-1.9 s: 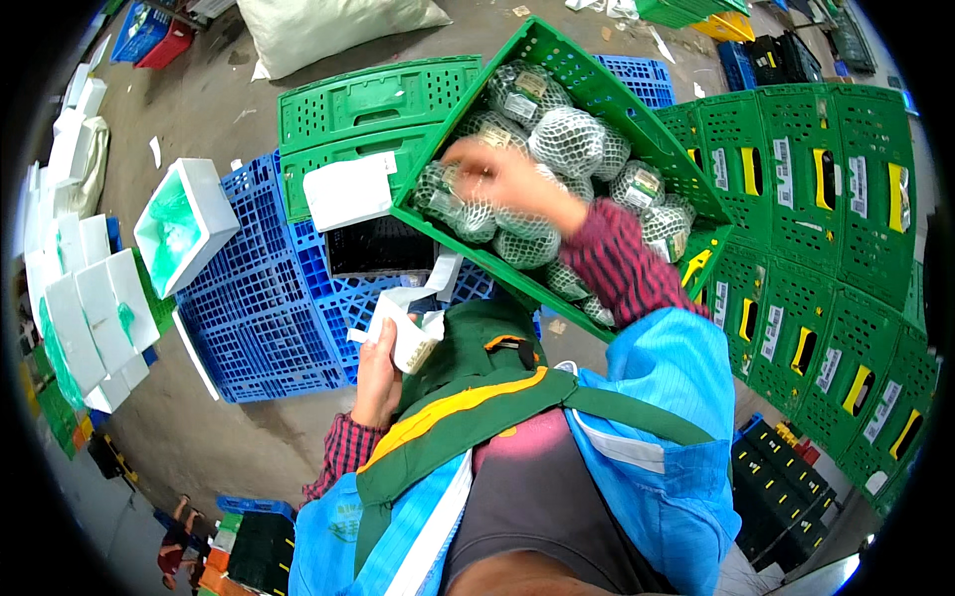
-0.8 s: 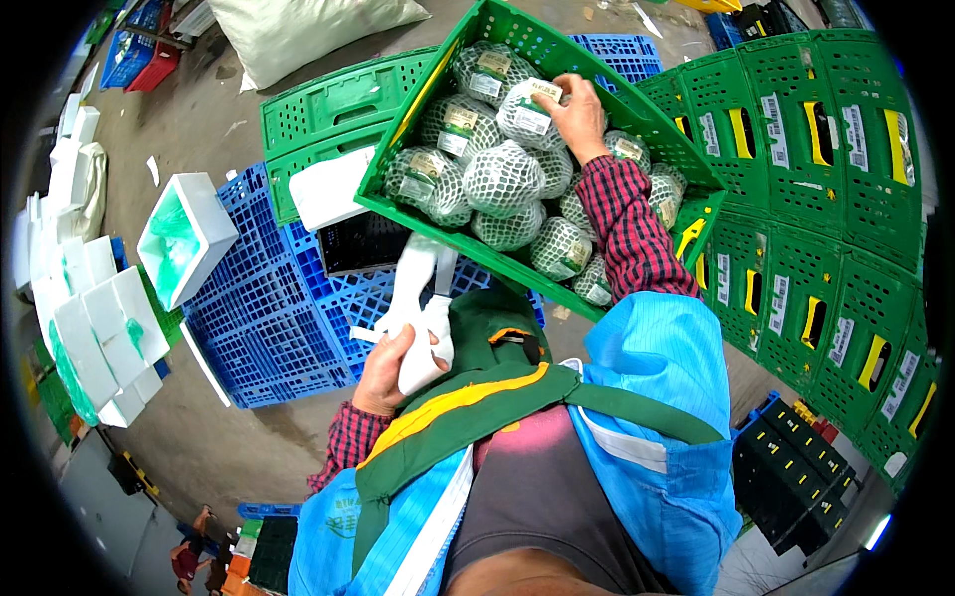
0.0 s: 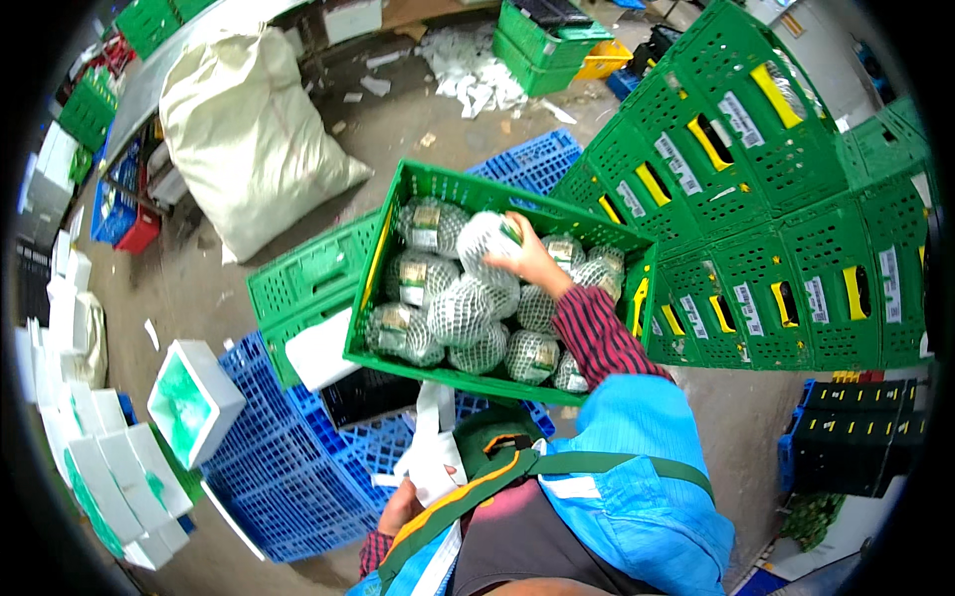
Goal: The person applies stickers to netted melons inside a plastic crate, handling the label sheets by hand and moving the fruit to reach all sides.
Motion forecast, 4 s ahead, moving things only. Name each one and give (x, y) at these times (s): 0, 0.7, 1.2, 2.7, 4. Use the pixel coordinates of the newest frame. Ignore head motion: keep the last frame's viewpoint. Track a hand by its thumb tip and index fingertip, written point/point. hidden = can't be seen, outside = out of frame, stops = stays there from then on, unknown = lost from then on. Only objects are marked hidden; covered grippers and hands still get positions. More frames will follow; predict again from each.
long white label strip: (433, 454) (438, 422) (411, 436) (419, 448) (419, 476)
melon in white foam net: (489, 246) (544, 381) stops
left hand: (409, 478)/(440, 469) (428, 417)/(443, 414) (355, 425)/(374, 416) (390, 436)/(407, 427) (429, 504)/(441, 488)
right hand: (486, 263)/(510, 214) (468, 442)/(460, 434) (514, 288)/(513, 282) (460, 450)/(455, 445) (443, 321)/(462, 264)

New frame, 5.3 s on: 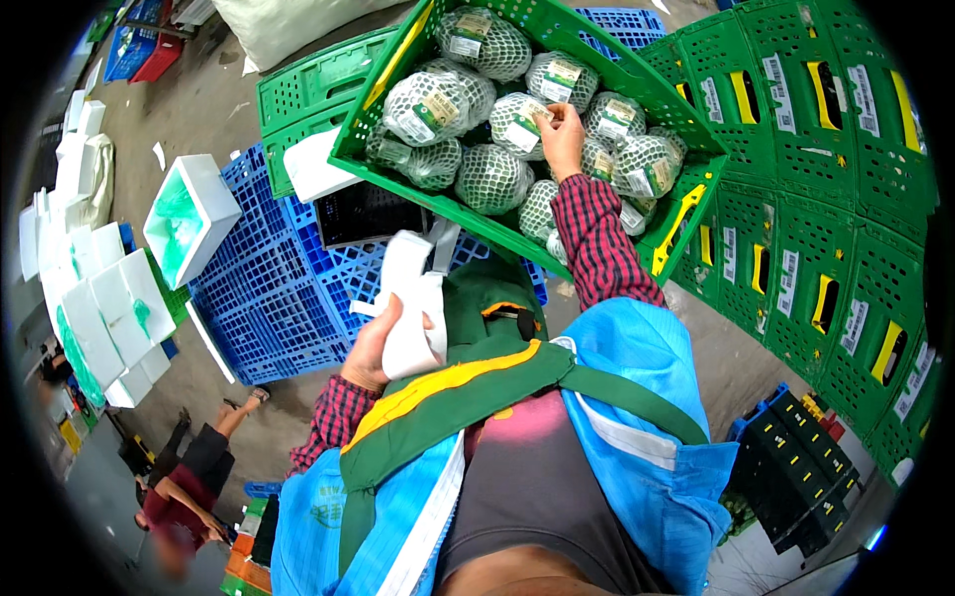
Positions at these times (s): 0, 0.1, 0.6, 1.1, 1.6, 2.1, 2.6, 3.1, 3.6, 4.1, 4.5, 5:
long white label strip: (410, 305) (424, 312) (426, 304) (407, 291) (417, 312) (429, 310) (423, 310) (409, 291) (401, 295) (460, 299) (480, 247) (479, 238)
left hand: (386, 290)/(423, 315) (375, 305)/(429, 313) (414, 316)/(430, 317) (364, 278)/(384, 272) (366, 314)/(409, 323) (416, 337)/(431, 340) (410, 326)/(424, 328) (382, 286)/(402, 282) (378, 286)/(393, 277) (434, 279)/(439, 274) (464, 234)/(463, 234) (484, 228)/(468, 227)
right hand: (536, 115)/(549, 109) (540, 116)/(554, 104) (488, 166)/(493, 128) (445, 306)/(442, 297) (488, 184)/(499, 149) (524, 135)/(514, 138) (574, 101)/(565, 101) (418, 323)/(404, 311) (417, 312)/(413, 304) (449, 270)/(442, 261) (590, 79)/(588, 83) (558, 112)/(554, 109)

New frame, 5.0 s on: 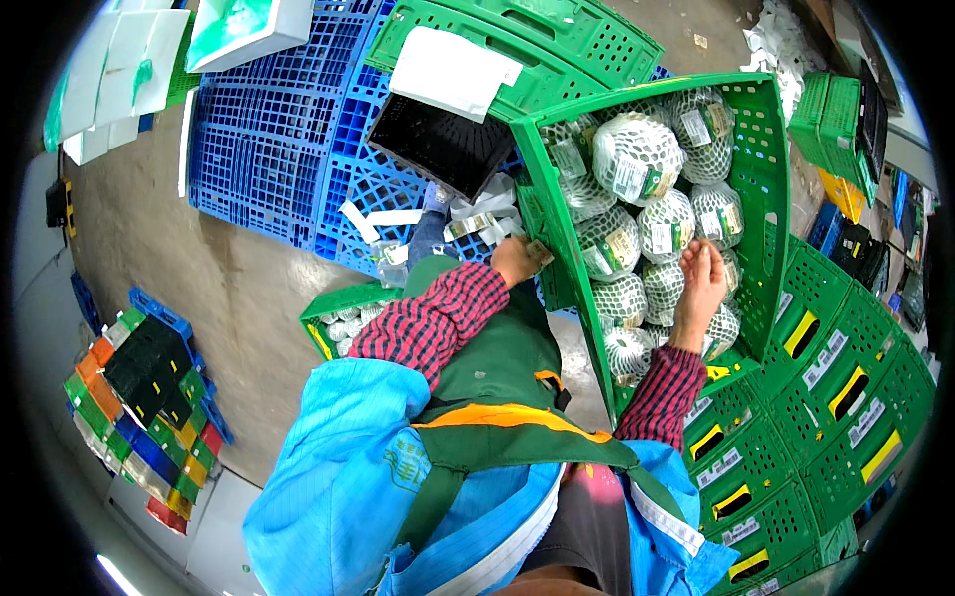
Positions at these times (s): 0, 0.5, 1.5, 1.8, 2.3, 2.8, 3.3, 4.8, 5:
long white label strip: (500, 228) (525, 247) stops
white sheet of small green stickers: (449, 73) (449, 73) (449, 73) (449, 73) (440, 104) (269, 143) (312, 304) (628, 578) (644, 526)
left hand: (547, 258)/(530, 241) (426, 115)/(402, 104) (450, 141)/(445, 132) (448, 148)/(438, 148) (465, 147)/(458, 153) (360, 194)/(371, 194) (325, 191)/(318, 117) (467, 265)/(467, 261) (460, 238)/(462, 235)
right hand: (706, 251)/(703, 241) (617, 294)/(615, 287) (472, 276)/(471, 269) (465, 284)/(463, 280) (474, 287)/(472, 283) (449, 227)/(462, 187) (489, 238)/(503, 208) (563, 365)/(573, 365) (656, 298)/(667, 290)

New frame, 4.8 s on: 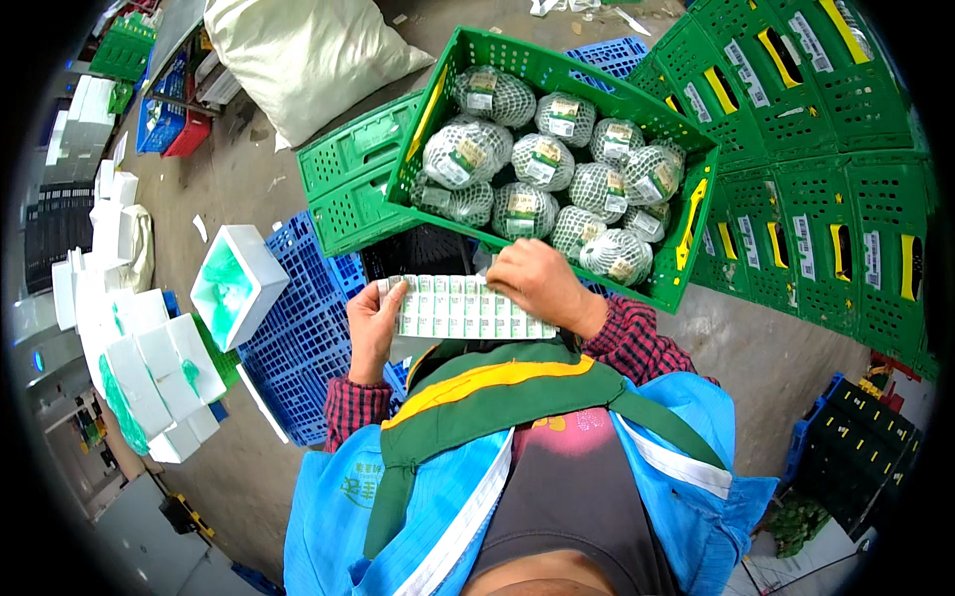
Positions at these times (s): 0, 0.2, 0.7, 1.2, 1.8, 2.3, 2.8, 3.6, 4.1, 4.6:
white sheet of small green stickers: (470, 307) (463, 294) (456, 305) (464, 281) (458, 274) (467, 295) (473, 306) (473, 317) (463, 320) (444, 308)
left hand: (402, 286)/(407, 287) (402, 283)/(407, 282) (397, 317)/(402, 317) (400, 282)/(405, 286) (399, 277)/(402, 279) (409, 280)/(414, 284) (406, 290)/(412, 292) (410, 306)/(416, 308) (413, 302)/(417, 307) (380, 300)/(389, 302)
right hand: (497, 287)/(499, 280) (514, 201)/(518, 191) (491, 91)/(511, 85) (581, 118)/(582, 124) (522, 155)/(520, 151) (466, 280)/(466, 273) (556, 159)/(571, 158) (530, 216)/(537, 217) (454, 301)/(453, 292) (481, 188)/(482, 189)

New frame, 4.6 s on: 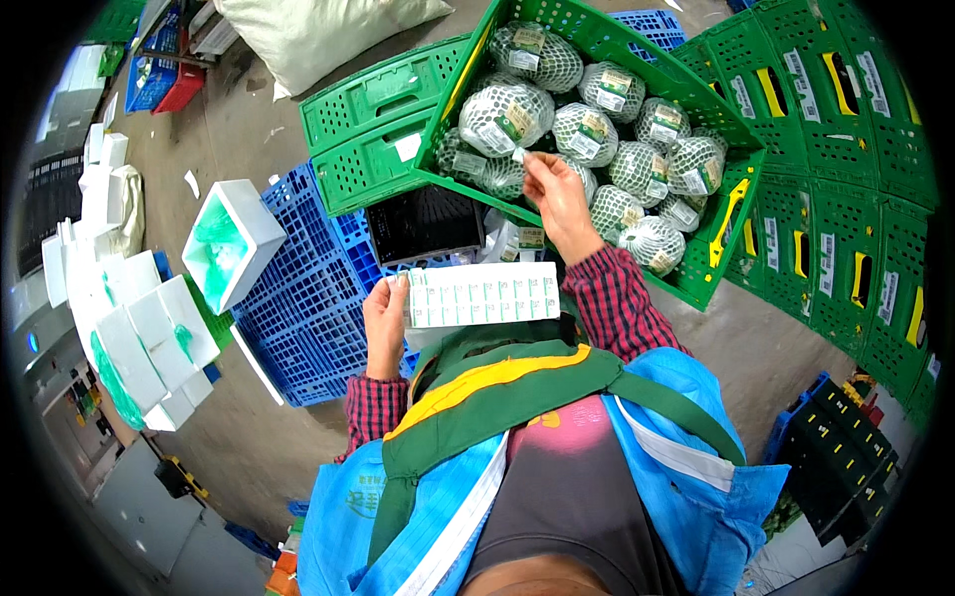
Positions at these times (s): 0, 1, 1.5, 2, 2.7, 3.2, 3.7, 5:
white sheet of small green stickers: (480, 295) (481, 295) (506, 291) (498, 307) (494, 311) (495, 312) (497, 314) (513, 322)
melon in white foam net: (501, 119) (563, 88) (577, 87) stops
left hand: (403, 280)/(412, 281) (404, 285)/(412, 285) (430, 273)/(434, 275) (429, 274)/(441, 281) (420, 286)/(430, 291) (423, 286)/(433, 293) (423, 287)/(433, 293) (451, 295)/(459, 300)
right hand: (528, 161)/(527, 161) (553, 95)/(593, 78) (484, 213)/(474, 194) (470, 254)/(466, 242) (493, 143)/(505, 131) (512, 102)/(517, 103) (506, 99)/(510, 97) (515, 104)/(522, 95)

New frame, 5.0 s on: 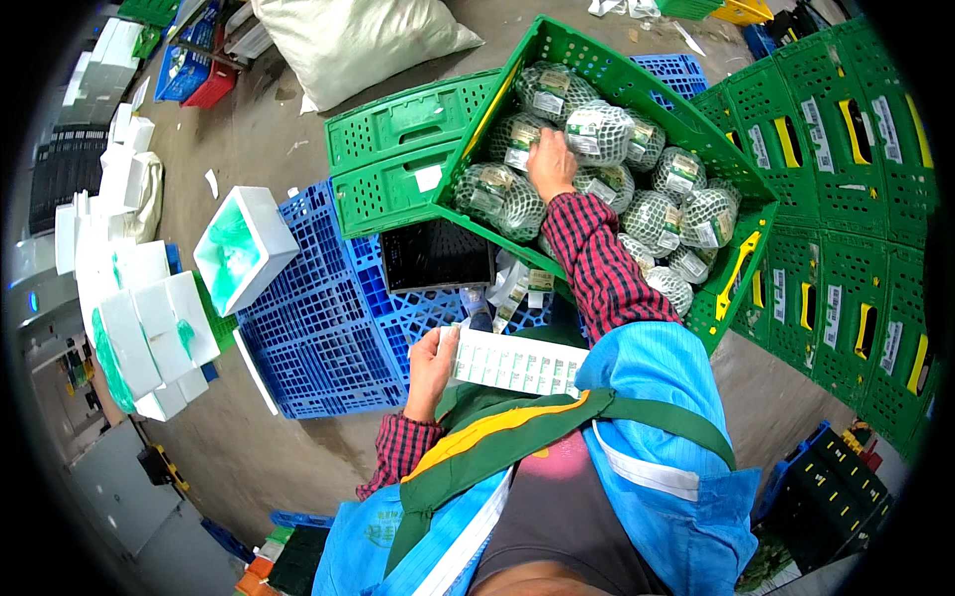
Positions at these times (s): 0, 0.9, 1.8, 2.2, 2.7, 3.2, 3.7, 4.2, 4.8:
white sheet of small green stickers: (515, 364) (517, 360) (553, 359) (547, 348) (547, 329) (554, 342) (542, 334) (533, 346) (512, 326)
melon in white foam net: (667, 289) (667, 289) (657, 289) (631, 240) (568, 197) (568, 194) (568, 194) (575, 188) (582, 196)
left hand: (456, 332)/(463, 337) (453, 329)/(461, 335) (501, 304)/(505, 312) (479, 307)/(490, 313) (474, 306)/(483, 311) (508, 289)/(515, 301) (474, 288)/(487, 302) (469, 298)/(480, 311) (421, 297)/(436, 304)
right hand: (534, 146)/(542, 137) (524, 145)/(523, 140) (642, 307)/(685, 271) (625, 260)/(656, 211) (580, 229)/(587, 200) (536, 295)/(538, 287) (585, 226)/(588, 225) (591, 209)/(591, 212) (611, 320)/(611, 318)

